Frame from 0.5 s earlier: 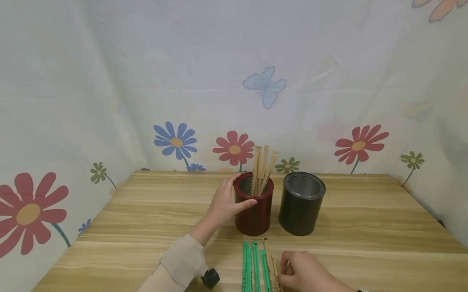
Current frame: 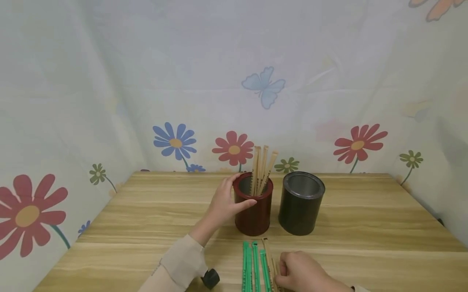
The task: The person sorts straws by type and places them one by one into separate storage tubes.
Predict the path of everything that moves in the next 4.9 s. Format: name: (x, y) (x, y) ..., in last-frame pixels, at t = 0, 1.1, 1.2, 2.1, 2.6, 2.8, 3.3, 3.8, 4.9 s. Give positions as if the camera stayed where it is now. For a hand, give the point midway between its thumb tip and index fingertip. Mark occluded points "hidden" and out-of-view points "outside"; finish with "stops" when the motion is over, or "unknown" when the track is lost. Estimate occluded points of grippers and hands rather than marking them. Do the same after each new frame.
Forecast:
brown paper-wrapped straw: (277, 278) (293, 259) (293, 256) (293, 220) (288, 173) (288, 155) (277, 151) (269, 168) (268, 179)
right hand: (276, 275) (283, 246) (283, 240) (286, 184) (291, 142) (291, 129) (283, 127) (275, 145) (277, 159)

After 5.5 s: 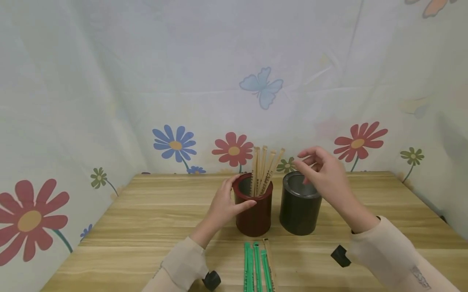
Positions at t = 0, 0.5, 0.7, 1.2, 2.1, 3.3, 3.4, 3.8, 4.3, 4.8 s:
brown paper-wrapped straw with dark tip: (271, 270) (271, 270) (271, 270) (271, 270) (271, 270) (276, 272) (276, 272) (280, 270) (288, 261) (292, 237)
right hand: (289, 160) (293, 176) (291, 187) (282, 213) (265, 250) (270, 261) (272, 260) (271, 257) (274, 241) (277, 208)

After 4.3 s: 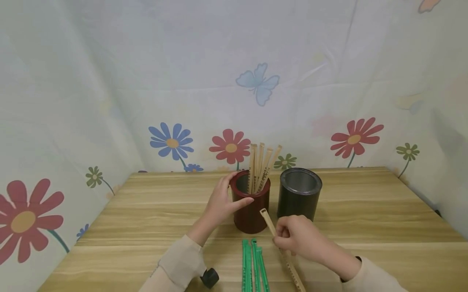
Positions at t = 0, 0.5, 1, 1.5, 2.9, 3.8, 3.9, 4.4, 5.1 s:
brown paper-wrapped straw with dark tip: (286, 257) (290, 233) (282, 199) (278, 157) (266, 174) (264, 180) stops
right hand: (272, 237) (275, 204) (273, 173) (275, 138) (269, 162) (264, 174) (263, 176) (265, 182) (277, 177)

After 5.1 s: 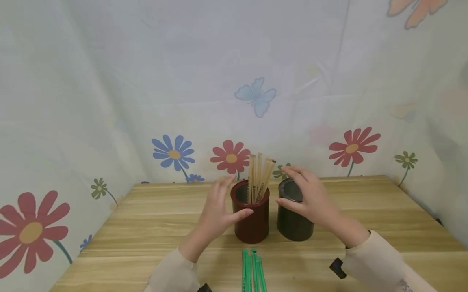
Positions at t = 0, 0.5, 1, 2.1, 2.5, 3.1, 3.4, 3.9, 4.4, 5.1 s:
green wrapped straw: (263, 279) (263, 279) (263, 279) (266, 280) (267, 281) (270, 281) (270, 281) (267, 282) (268, 273) (275, 226)
left hand: (240, 191) (250, 220) (257, 253) (262, 273) (262, 268) (265, 263) (264, 264) (266, 264) (267, 249) (258, 194)
right hand: (274, 185) (292, 187) (297, 190) stops

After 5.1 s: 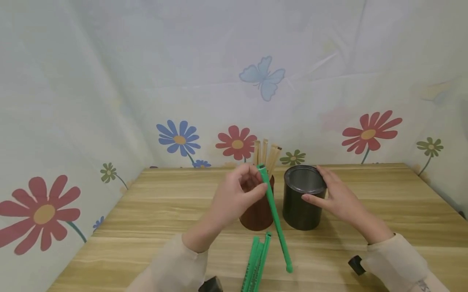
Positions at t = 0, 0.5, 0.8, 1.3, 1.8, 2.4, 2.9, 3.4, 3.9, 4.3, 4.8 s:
green wrapped straw: (276, 218) (278, 163) (283, 148) (293, 173) (295, 178) (313, 180) stops
left hand: (259, 184) (255, 140) (263, 130) (280, 155) (286, 170) (281, 177) (264, 212) (250, 251) (246, 267) (240, 268) (239, 265)

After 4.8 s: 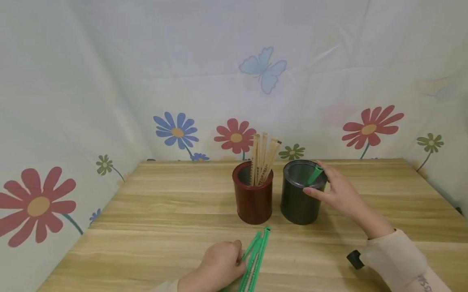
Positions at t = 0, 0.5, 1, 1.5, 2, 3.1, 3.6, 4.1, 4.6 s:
green wrapped straw: (241, 261) (238, 261) (237, 253) (239, 221) (249, 182) (288, 167) (299, 171) (310, 179) (313, 180)
left hand: (236, 259) (235, 256) (235, 241) (235, 211) (244, 180) (280, 161) (292, 173) (300, 180) (294, 180)

